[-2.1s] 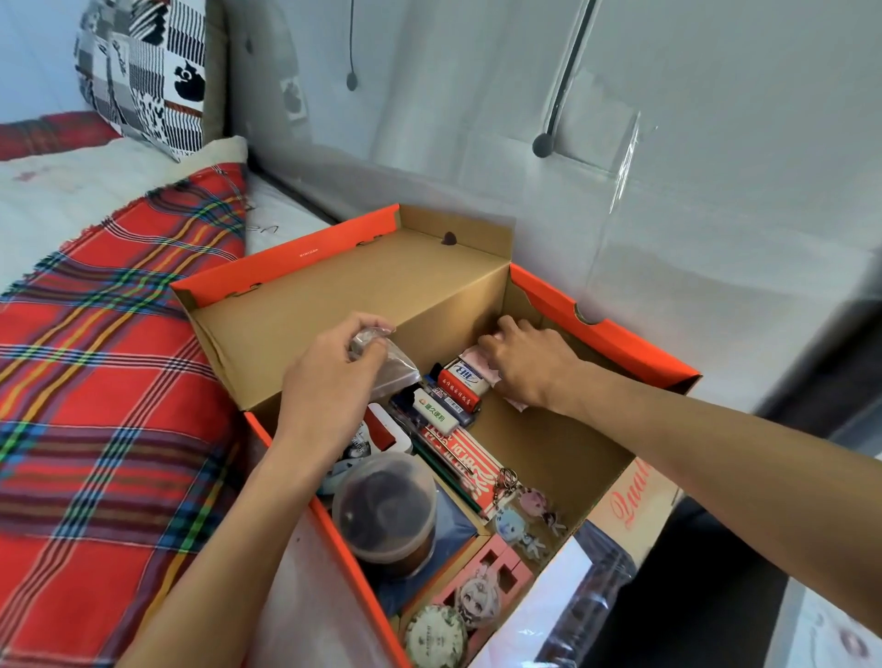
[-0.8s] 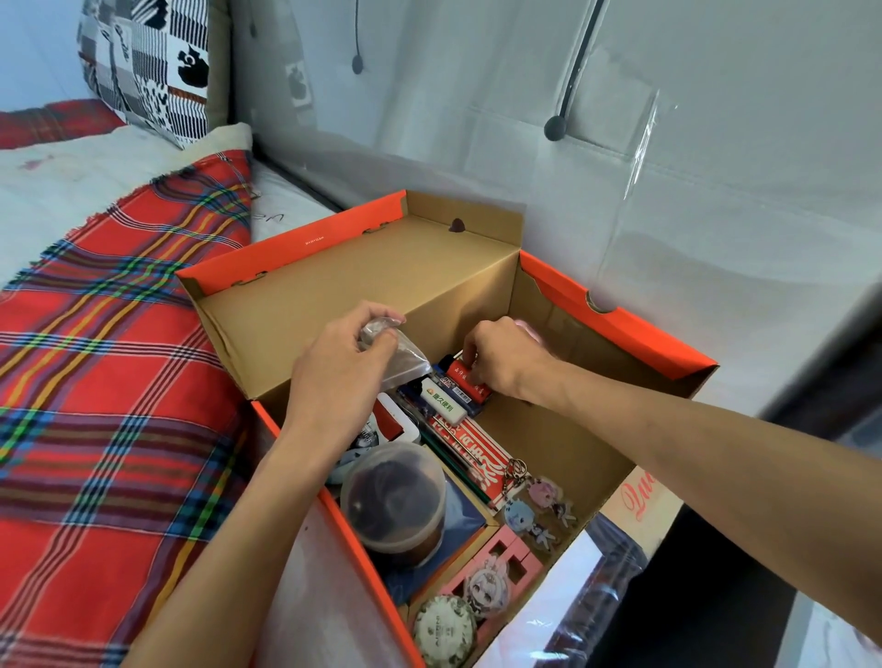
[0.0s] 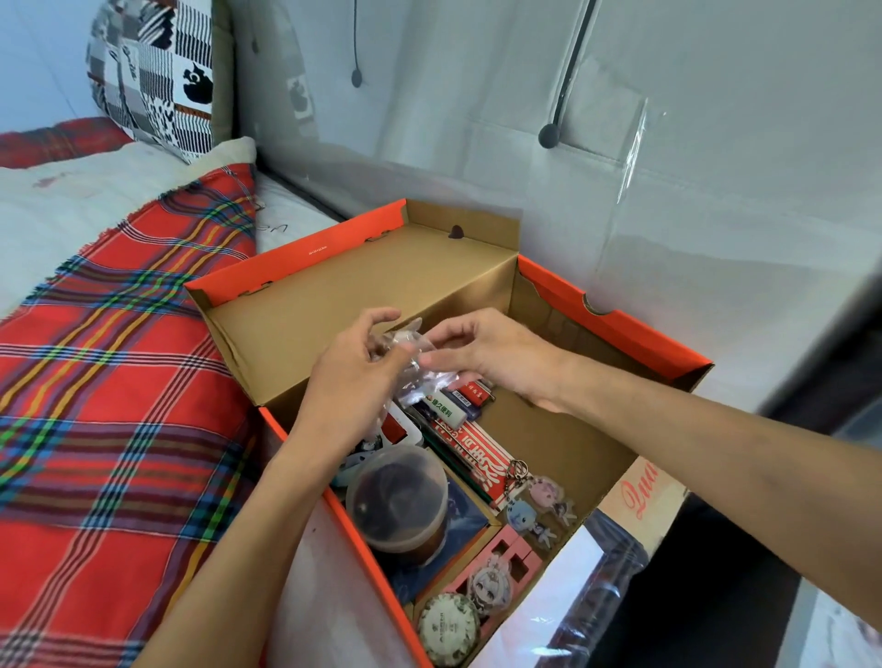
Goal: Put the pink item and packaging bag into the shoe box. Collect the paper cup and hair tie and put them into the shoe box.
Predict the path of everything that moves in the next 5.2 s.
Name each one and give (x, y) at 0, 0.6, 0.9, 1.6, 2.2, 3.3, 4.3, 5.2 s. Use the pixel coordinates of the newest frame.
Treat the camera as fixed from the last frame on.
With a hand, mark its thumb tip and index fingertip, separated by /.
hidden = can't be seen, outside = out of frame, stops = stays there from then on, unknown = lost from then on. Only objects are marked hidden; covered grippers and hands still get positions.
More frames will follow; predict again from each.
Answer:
small clear plastic packet: (418, 361) (471, 366) hidden hidden hidden hidden hidden hidden
crinkled clear packaging bag: (411, 377) (414, 385) (430, 392) (439, 399) (509, 410) hidden hidden hidden
left hand: (414, 333)/(408, 306) (406, 343)/(423, 338) (422, 351)/(417, 328) (364, 335)/(372, 327) (529, 375)/(535, 374) outside outside outside
right hand: (420, 361)/(417, 358) (472, 346)/(476, 340) (409, 364)/(410, 366) (432, 380)/(453, 378) (584, 387)/(581, 390) outside outside outside

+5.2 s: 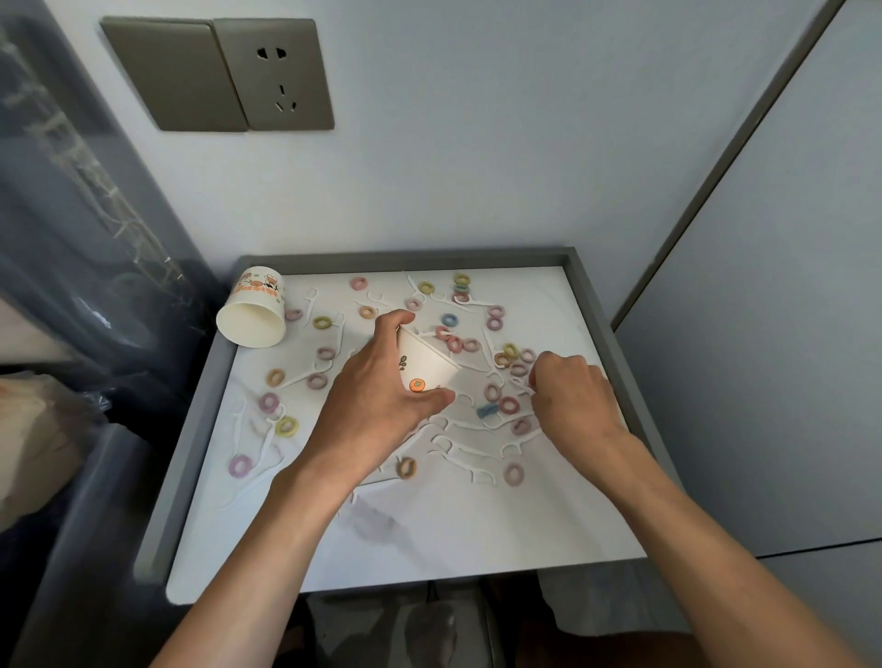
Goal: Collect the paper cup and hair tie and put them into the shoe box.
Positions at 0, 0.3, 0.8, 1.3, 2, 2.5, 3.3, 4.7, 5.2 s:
white printed paper cup: (425, 364) (424, 365) (426, 365) (428, 367) (419, 361) (404, 360) (383, 356) (395, 367) (377, 341)
small bunch of white floss picks: hidden (508, 406) (502, 414) (472, 340) hidden hidden hidden hidden hidden
small bunch of white floss picks: hidden hidden hidden hidden hidden (517, 425) (451, 437) (402, 370) hidden
left hand: (454, 392)/(414, 315) (453, 392)/(416, 315) (456, 394)/(419, 319) (444, 415)/(421, 312) (453, 412)/(415, 323) (440, 405)/(399, 325) (424, 398)/(377, 320) (426, 416)/(395, 323) (411, 381)/(366, 302)
right hand: (557, 387)/(543, 380) (524, 407)/(517, 401) (511, 409)/(507, 400) (493, 348)/(483, 338) (498, 384)/(485, 381) (543, 421)/(538, 417) (466, 434)/(466, 415) (416, 370)/(404, 362) (471, 334)/(460, 326)

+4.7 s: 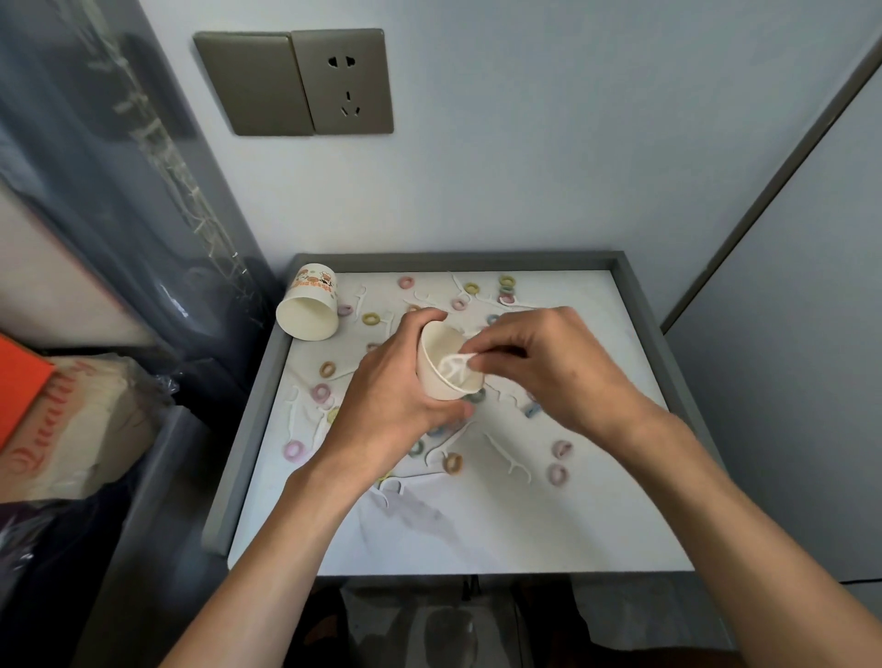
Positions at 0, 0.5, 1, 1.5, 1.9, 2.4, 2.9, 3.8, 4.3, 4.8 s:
white printed paper cup: (448, 362) (433, 336) (393, 309) (377, 305) (369, 302) (363, 300) (347, 299) (414, 331) (434, 336) (430, 325)
small bunch of white floss picks: hidden hidden hidden hidden hidden hidden (454, 277) (424, 308) (439, 333) hidden
left hand: (477, 412)/(450, 319) (463, 376)/(423, 298) (434, 350)/(390, 283) (418, 342)/(369, 278) (412, 337)/(363, 279) (407, 332)/(356, 277) (390, 329)/(340, 272) (447, 375)/(412, 297) (472, 376)/(441, 301) (465, 367)/(426, 292)
right hand: (470, 366)/(458, 358) (521, 334)/(510, 326) (526, 315)/(524, 316) (499, 299)/(500, 297) (505, 305)/(508, 297) (489, 292)/(492, 280) (466, 288)/(470, 279) (437, 315)/(434, 319) (449, 329)/(428, 322) (495, 271)/(487, 263)

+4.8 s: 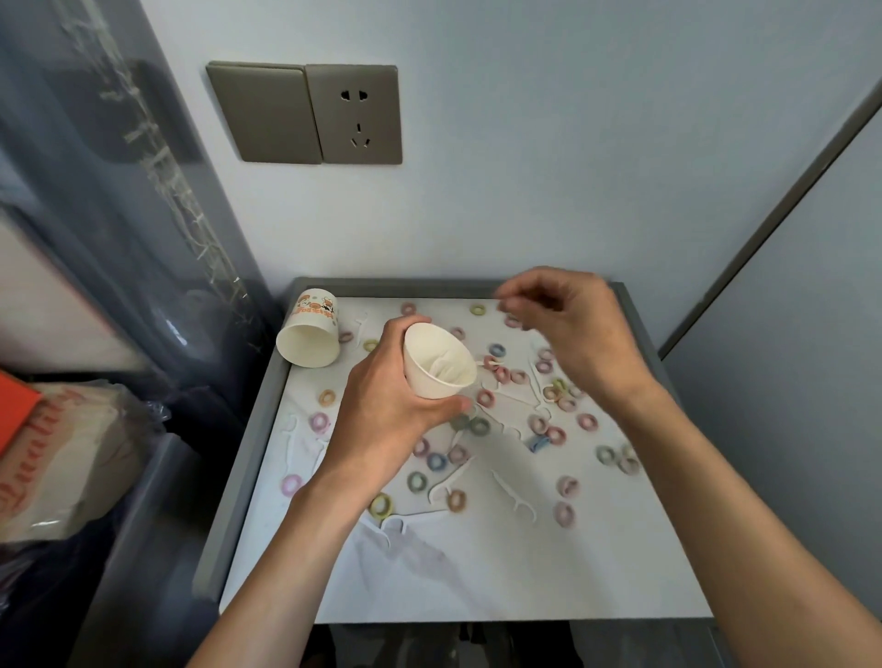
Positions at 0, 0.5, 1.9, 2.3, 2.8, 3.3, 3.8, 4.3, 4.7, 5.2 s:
white printed paper cup: (438, 361) (423, 356) (417, 355) (411, 355) (411, 360) (424, 376) (377, 345) (366, 339) (337, 332) (323, 331)
white floss pick: (514, 397) (514, 397) (488, 388) (481, 391) (471, 325) hidden hidden hidden hidden hidden
white floss pick: (470, 364) (470, 364) (470, 364) (470, 364) (470, 364) (469, 364) (468, 363) (474, 342) (442, 294) (449, 298)
left hand: (473, 405)/(435, 327) (457, 395)/(415, 321) (454, 395)/(410, 320) (446, 395)/(404, 321) (447, 400)/(403, 330) (457, 415)/(427, 340) (417, 384)/(367, 313) (406, 373)/(355, 306) (379, 365)/(325, 301) (368, 365)/(315, 304)
right hand: (504, 308)/(497, 300) (532, 379)/(543, 372) (499, 383)/(509, 382) (512, 387)/(511, 385) (493, 329)/(494, 333) (427, 372)/(415, 362) (480, 366)/(476, 349) (475, 347)/(481, 347) (449, 305)/(453, 304) (456, 304)/(461, 313)

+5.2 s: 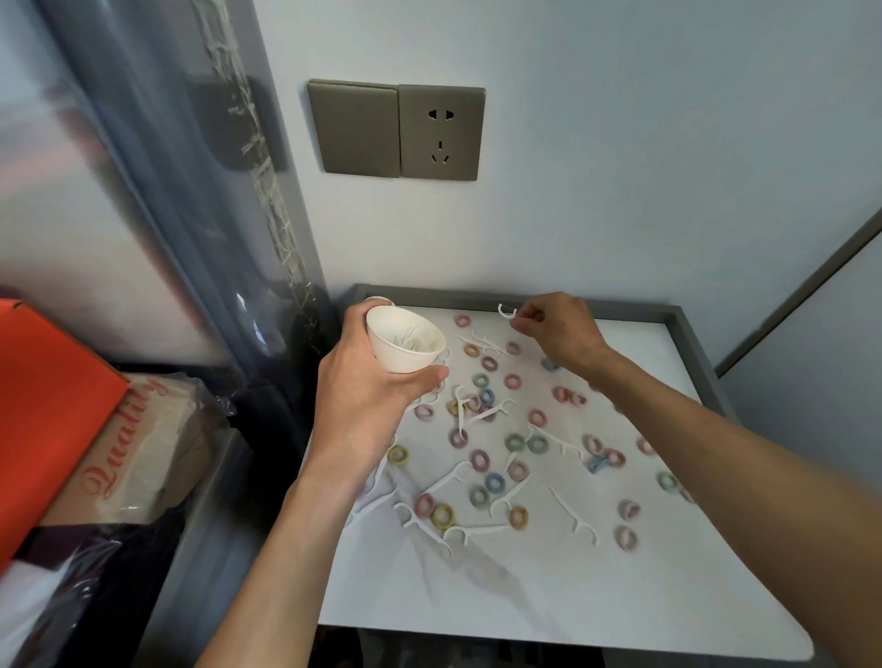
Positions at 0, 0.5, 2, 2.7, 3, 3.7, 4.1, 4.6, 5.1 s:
white printed paper cup: (404, 340) (411, 339) (390, 337) (426, 354) (445, 358) (450, 361) (458, 369) (449, 368) (446, 371)
white floss pick: (507, 313) (509, 317) (466, 337) hidden hidden hidden hidden hidden hidden
white floss pick: (575, 516) (575, 516) (575, 516) (575, 516) (575, 516) (575, 516) (552, 502) (508, 493) (506, 494)
left hand: (444, 377)/(398, 314) (451, 372)/(402, 311) (432, 371)/(384, 311) (467, 395)/(429, 320) (484, 404)/(444, 328) (489, 403)/(446, 333) (495, 410)/(452, 341) (488, 409)/(444, 340) (487, 412)/(441, 341)
right hand: (515, 319)/(519, 329) (517, 321)/(522, 330) (487, 340)/(487, 333) (428, 353)/(408, 346) (536, 353)/(529, 354) (567, 452)/(569, 449) (569, 500)/(572, 495) (529, 477)/(525, 478) (521, 478)/(515, 474)

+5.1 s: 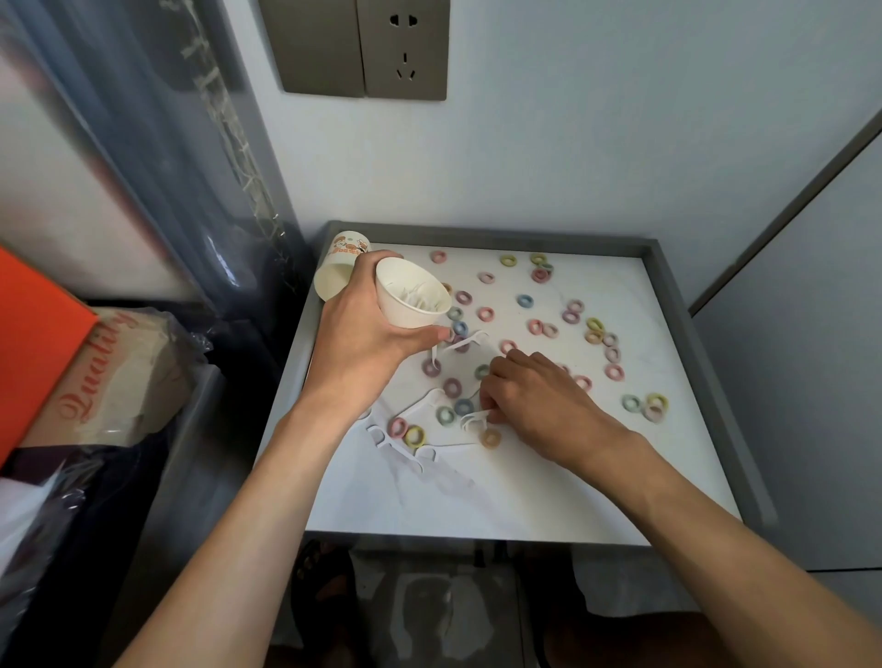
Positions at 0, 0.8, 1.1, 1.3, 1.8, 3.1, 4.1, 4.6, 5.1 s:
white printed paper cup: (412, 293) (448, 319) (410, 296) (409, 294) (407, 292) (406, 289) (366, 277) (352, 274) (358, 275)
white floss pick: (475, 416) (453, 312) hidden hidden hidden hidden hidden hidden hidden
white floss pick: hidden hidden (477, 391) (475, 391) (491, 396) (525, 325) hidden hidden hidden
pair of white floss picks: (460, 343) (460, 343) (460, 343) (460, 343) (460, 343) (460, 343) (450, 338) (427, 341) (435, 318)
left hand: (453, 333)/(407, 264) (470, 366)/(448, 285) (451, 336)/(407, 265) (448, 334)/(404, 265) (443, 330)/(400, 262) (443, 328)/(399, 258) (406, 314)/(358, 248) (395, 309)/(345, 247) (400, 311)/(351, 248)
right hand: (491, 401)/(485, 398) (470, 306)/(460, 296) (490, 378)/(476, 373) (489, 381)/(483, 375) (508, 383)/(499, 379) (519, 323)/(514, 327) (464, 325)/(467, 327) (436, 333)/(425, 338) (449, 317)/(446, 314)

